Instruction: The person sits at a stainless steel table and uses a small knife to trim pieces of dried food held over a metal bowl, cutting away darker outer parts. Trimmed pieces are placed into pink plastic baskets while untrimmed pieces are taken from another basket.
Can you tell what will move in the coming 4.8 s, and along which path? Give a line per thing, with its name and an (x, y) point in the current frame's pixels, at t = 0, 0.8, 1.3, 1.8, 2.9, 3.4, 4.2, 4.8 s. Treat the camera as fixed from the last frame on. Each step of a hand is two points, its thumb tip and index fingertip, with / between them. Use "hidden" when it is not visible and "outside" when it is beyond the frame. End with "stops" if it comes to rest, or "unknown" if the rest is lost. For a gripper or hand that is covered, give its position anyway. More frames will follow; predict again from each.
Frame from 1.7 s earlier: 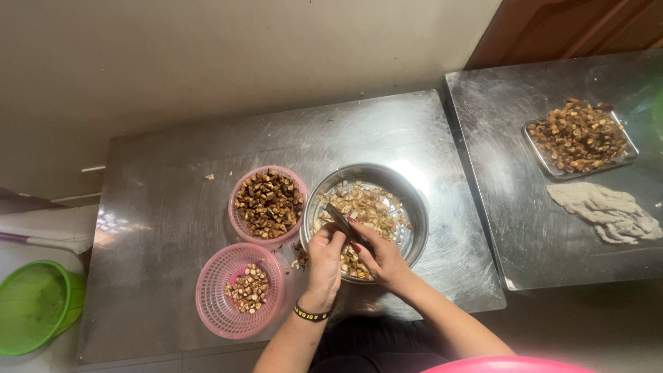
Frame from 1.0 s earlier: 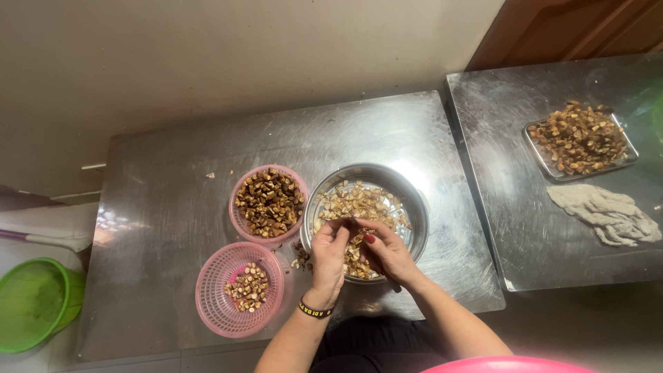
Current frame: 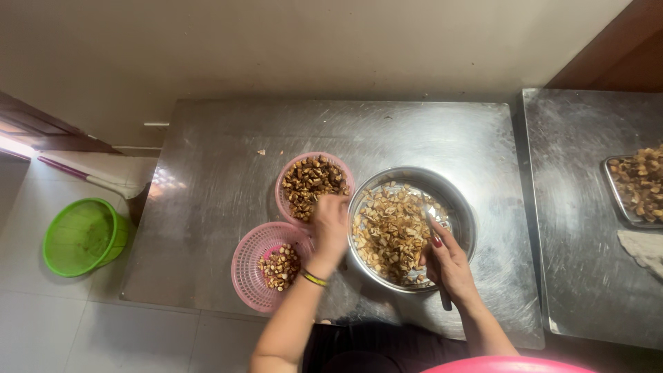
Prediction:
small knife: (434, 250) (402, 265) (388, 248) (391, 253) (394, 249) (407, 261) (396, 249) (411, 255)
small brown dried food piece: hidden (340, 212) (374, 225) (376, 226) (375, 225) (385, 220) (378, 221) (384, 215)
left hand: (346, 205)/(346, 197) (342, 215)/(340, 201) (369, 229)/(373, 217) (378, 233)/(369, 209) (383, 228)/(364, 198) (380, 223)/(361, 195) (381, 222)/(360, 192) (381, 217)/(359, 190)
right hand: (436, 241)/(432, 218) (399, 251)/(391, 227) (386, 257)/(388, 226) (388, 249)/(386, 223) (391, 257)/(396, 223) (404, 244)/(402, 218) (393, 251)/(394, 220) (411, 236)/(410, 213)

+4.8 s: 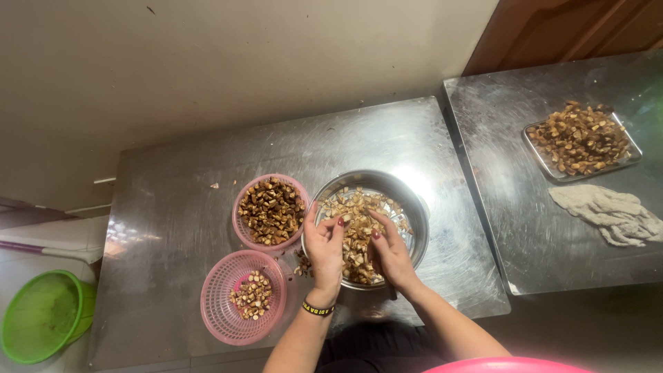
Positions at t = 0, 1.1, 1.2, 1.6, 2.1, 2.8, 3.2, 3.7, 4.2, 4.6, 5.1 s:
small knife: (378, 252) (360, 245) (360, 242) (366, 249) (358, 245) (358, 243) (359, 247) (376, 251) (368, 253) (356, 241) (390, 244)
left hand: (343, 222)/(318, 202) (345, 224)/(317, 200) (346, 226)/(318, 201) (346, 224)/(349, 215) (341, 222)/(347, 214) (343, 224)/(348, 223) (339, 224)/(344, 217) (335, 223)/(339, 217) (340, 225)/(344, 218) (339, 225)/(345, 218) (355, 223)/(357, 216)
right hand: (374, 234)/(370, 212) (356, 246)/(354, 216) (360, 248)/(357, 223) (361, 242)/(355, 222) (357, 248)/(352, 219) (356, 242)/(350, 219) (355, 247)/(350, 217) (368, 234)/(361, 211) (357, 237)/(345, 217) (356, 248)/(349, 221) (382, 231)/(373, 209)

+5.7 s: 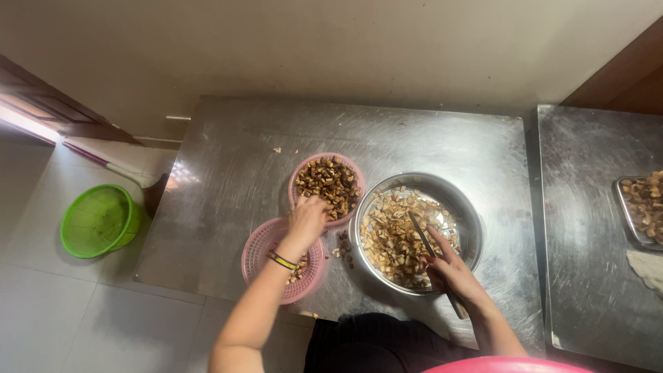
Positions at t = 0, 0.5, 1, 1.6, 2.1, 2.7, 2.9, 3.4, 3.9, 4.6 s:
small knife: (435, 261) (427, 261) (408, 255) (403, 247) (421, 258) (405, 245) (423, 253) (403, 248) (425, 255) (407, 246)
left hand: (328, 212)/(331, 205) (324, 213)/(330, 205) (387, 221)/(395, 210) (389, 228)/(395, 220) (385, 221)/(391, 217) (387, 228)/(392, 223) (385, 227)/(390, 221) (387, 229)/(391, 222) (388, 225)/(394, 220) (392, 233)/(397, 226)
right hand: (431, 261)/(428, 228) (430, 256)/(418, 230) (407, 252)/(403, 225) (396, 252)/(404, 221) (417, 245)/(419, 217) (399, 246)/(401, 221) (419, 239)/(420, 214) (396, 252)/(401, 220) (425, 238)/(425, 216) (405, 251)/(406, 229)

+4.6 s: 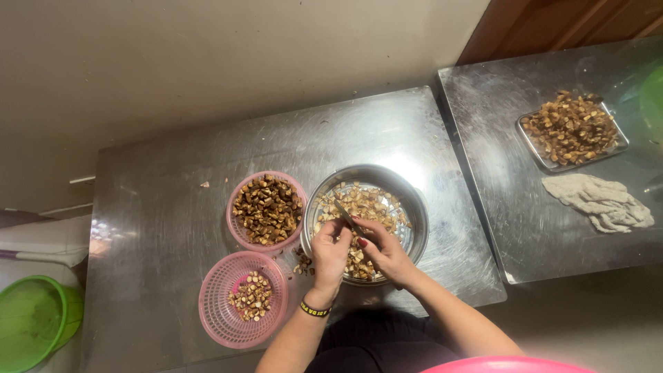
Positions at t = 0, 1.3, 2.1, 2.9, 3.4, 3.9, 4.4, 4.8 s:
small knife: (364, 238) (382, 248) (369, 252) (362, 241) (371, 247) (362, 241) (371, 251) (362, 241)
right hand: (364, 244)/(358, 222) (375, 233)/(369, 209) (361, 245)/(351, 224) (360, 250)/(357, 226) (366, 246)/(359, 218) (358, 247)/(354, 222) (363, 249)/(355, 222) (357, 248)/(356, 224)

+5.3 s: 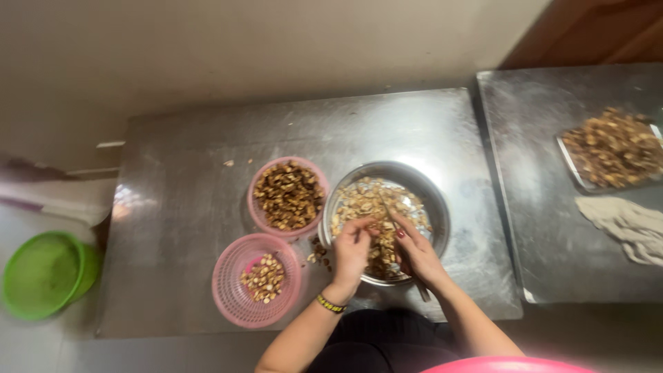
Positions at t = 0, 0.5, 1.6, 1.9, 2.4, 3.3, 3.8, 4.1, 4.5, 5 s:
small knife: (403, 246) (425, 246) (389, 266) (345, 263) (341, 285) (340, 278) (340, 270) (354, 267) (365, 250) (391, 254)
small brown dried food piece: hidden hidden (322, 214) (322, 246) (324, 267) (320, 269) (313, 256) (316, 246) (349, 233) (372, 221)
left hand: (368, 228)/(374, 219) (321, 215)/(323, 211) (315, 217)/(323, 199) (324, 260)/(330, 234) (320, 280)/(329, 264) (322, 280)/(321, 274) (316, 265)/(316, 253) (314, 251)/(319, 239) (352, 237)/(356, 218) (368, 226)/(374, 212)
right hand: (399, 235)/(392, 212) (428, 231)/(415, 241) (379, 257)/(370, 226) (348, 274)/(339, 237) (348, 297)/(332, 260) (335, 274)/(325, 260) (323, 251)/(308, 234) (344, 255)/(336, 234) (364, 259)/(364, 227) (392, 241)/(381, 219)

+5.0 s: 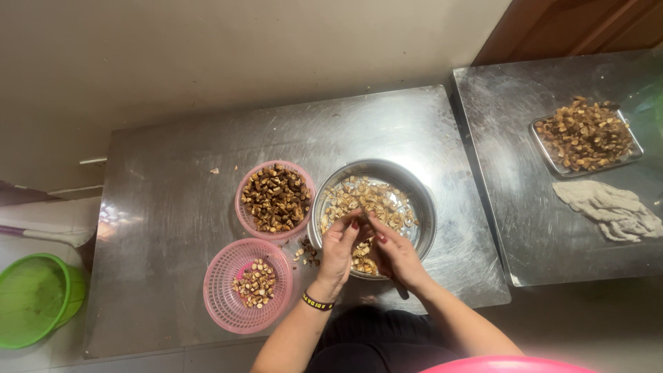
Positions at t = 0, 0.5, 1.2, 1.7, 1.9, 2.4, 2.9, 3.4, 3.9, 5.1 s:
small knife: (381, 250) (366, 240) (374, 242) (364, 240) (364, 239) (379, 249) (375, 251) (371, 244) (368, 238) (365, 243)
right hand: (381, 237)/(370, 217) (365, 251)/(366, 217) (377, 234)/(363, 221) (364, 251)/(362, 219) (363, 248)/(364, 220) (373, 244)/(366, 216) (370, 239)/(360, 220) (369, 250)/(365, 219) (367, 245)/(363, 223) (367, 253)/(363, 222)

